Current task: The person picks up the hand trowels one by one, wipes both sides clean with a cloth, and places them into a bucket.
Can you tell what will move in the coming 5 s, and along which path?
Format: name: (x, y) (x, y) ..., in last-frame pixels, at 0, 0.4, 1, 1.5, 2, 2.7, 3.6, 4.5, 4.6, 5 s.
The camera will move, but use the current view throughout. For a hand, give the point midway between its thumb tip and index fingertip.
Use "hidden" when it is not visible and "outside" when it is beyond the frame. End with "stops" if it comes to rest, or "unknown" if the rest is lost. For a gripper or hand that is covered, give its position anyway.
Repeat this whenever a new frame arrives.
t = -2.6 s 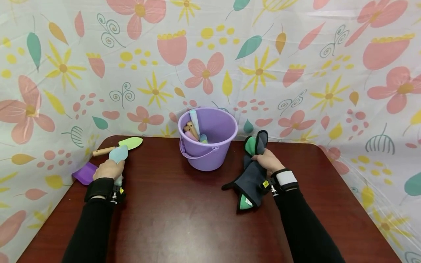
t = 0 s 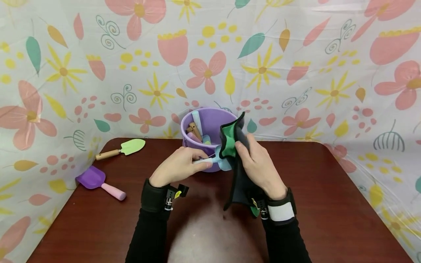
light blue hand trowel: (217, 159) (206, 160) (207, 159) (217, 157) (218, 156) (208, 160) (221, 160) (205, 160) (205, 160) (217, 159)
gray and green cloth: (238, 164) (228, 154) (230, 155) (245, 154) (253, 153) (232, 155) (248, 152) (231, 157) (232, 158) (243, 157)
right hand: (244, 141) (231, 153) (233, 153) (248, 147) (256, 144) (236, 154) (254, 146) (237, 157) (238, 157) (249, 155)

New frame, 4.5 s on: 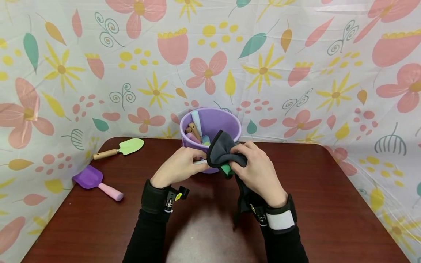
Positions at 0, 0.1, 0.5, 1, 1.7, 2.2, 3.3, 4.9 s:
light blue hand trowel: (205, 161) (205, 161) (217, 160) (218, 161) (219, 162) (222, 161) (214, 161) (236, 154)
gray and green cloth: (231, 159) (232, 159) (243, 158) (245, 156) (245, 155) (254, 153) (238, 158) (253, 177)
left hand: (214, 167) (212, 167) (215, 167) (219, 168) (220, 168) (219, 169) (217, 168) (230, 162)
right hand: (237, 158) (238, 159) (249, 156) (250, 154) (252, 152) (261, 150) (245, 157) (270, 130)

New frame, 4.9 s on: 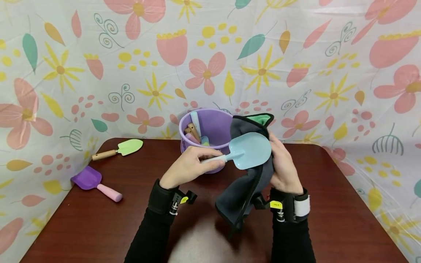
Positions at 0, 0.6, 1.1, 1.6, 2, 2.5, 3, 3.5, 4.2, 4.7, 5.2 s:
light blue hand trowel: (236, 155) (235, 157) (238, 158) (237, 168) (230, 161) (224, 148) (227, 147) (221, 144) (212, 137) (211, 134) hidden
gray and green cloth: (252, 178) (269, 172) (258, 180) (261, 176) (264, 173) (259, 169) (244, 174) (260, 173) (266, 166) (269, 179) (263, 192)
left hand: (229, 162) (228, 166) (231, 167) (230, 173) (224, 167) (219, 156) (222, 156) (217, 152) (209, 143) (209, 136) (214, 140)
right hand: (269, 131) (289, 128) (275, 136) unknown

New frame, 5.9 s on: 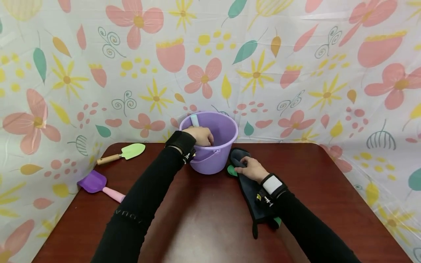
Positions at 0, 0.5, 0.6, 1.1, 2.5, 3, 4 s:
purple trowel with pink handle: (101, 188) (101, 188) (101, 188) (101, 188) (108, 181) (122, 170) (190, 150)
gray and green cloth: (253, 190) (250, 189) (250, 189) (250, 189) (258, 195) (264, 185) (249, 164)
left hand: (218, 145) (206, 139) (197, 142) (141, 170) (117, 192) (128, 181) (192, 164)
right hand: (245, 165) (251, 163) (254, 164) (256, 167) (253, 174) (270, 158) (260, 139)

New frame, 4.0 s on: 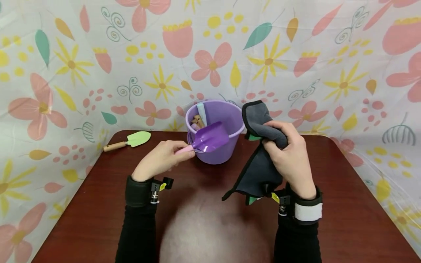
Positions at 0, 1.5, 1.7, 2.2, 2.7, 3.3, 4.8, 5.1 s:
purple trowel with pink handle: (199, 144) (219, 148) (218, 147) (216, 145) (214, 149) (218, 151) (205, 149) (210, 147)
gray and green cloth: (259, 158) (240, 162) (245, 161) (249, 160) (235, 165) (238, 165) (232, 167) (235, 166)
left hand: (199, 155) (219, 157) (218, 157) (215, 157) (218, 157) (221, 160) (213, 154) (217, 153)
right hand: (271, 132) (242, 140) (249, 137) (255, 136) (236, 142) (240, 140) (231, 148) (236, 145)

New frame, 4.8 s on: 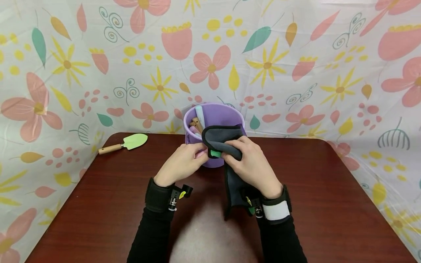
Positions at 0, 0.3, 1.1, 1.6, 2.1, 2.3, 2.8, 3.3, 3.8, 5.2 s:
purple trowel with pink handle: (206, 152) (210, 150) (221, 146) (223, 141) (229, 145) (227, 145) (223, 143) (217, 138) (230, 144) (215, 135)
gray and green cloth: (231, 170) (235, 170) (258, 158) (243, 162) (227, 160) (231, 160) (249, 152) (255, 148) (236, 159) (247, 152)
left hand: (212, 157) (216, 157) (217, 159) (221, 157) (224, 159) (222, 158) (217, 156) (215, 152) (225, 157) (213, 149)
right hand: (230, 151) (235, 148) (267, 131) (256, 128) (254, 136) (259, 131) (275, 121) (283, 123) (264, 129) (273, 125)

